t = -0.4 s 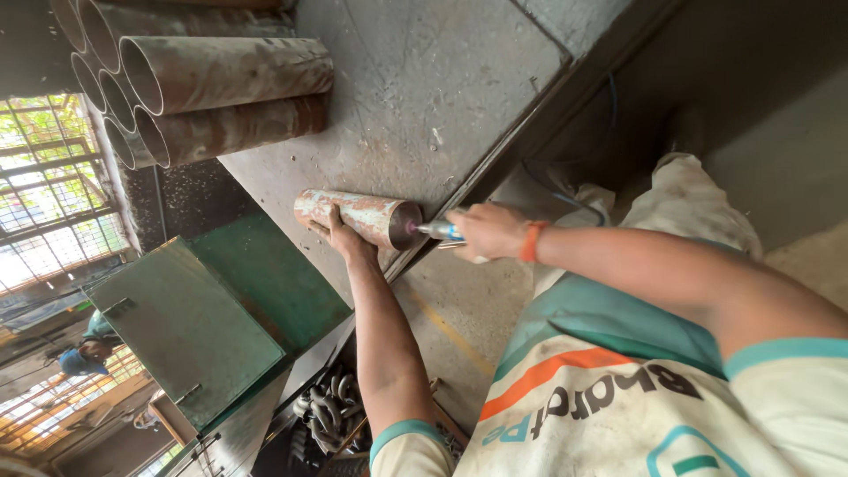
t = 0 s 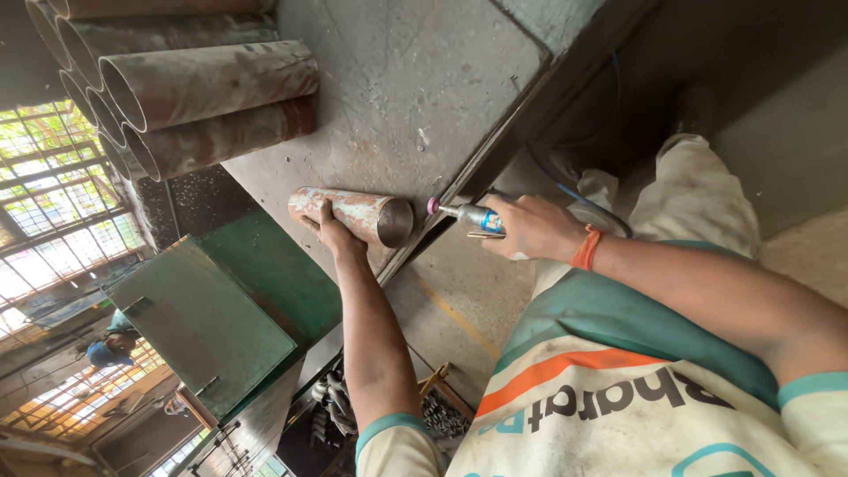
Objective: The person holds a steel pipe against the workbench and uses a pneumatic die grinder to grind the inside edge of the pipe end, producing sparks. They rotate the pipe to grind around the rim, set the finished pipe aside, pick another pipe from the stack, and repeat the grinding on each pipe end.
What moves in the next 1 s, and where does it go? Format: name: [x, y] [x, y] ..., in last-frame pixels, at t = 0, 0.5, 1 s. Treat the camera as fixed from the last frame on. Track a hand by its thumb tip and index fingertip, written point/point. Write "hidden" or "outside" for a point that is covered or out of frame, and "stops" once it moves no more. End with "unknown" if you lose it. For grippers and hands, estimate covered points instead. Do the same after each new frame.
rusty steel pipe: [351, 217] [344, 225] [322, 230]
pneumatic die grinder: [484, 219] [463, 195] [333, 100]
left hand: [321, 199]/[296, 208] [315, 212]/[294, 223] [300, 220]/[278, 230]
right hand: [485, 243]/[489, 211] [463, 217]/[474, 186] [364, 131]/[332, 90]

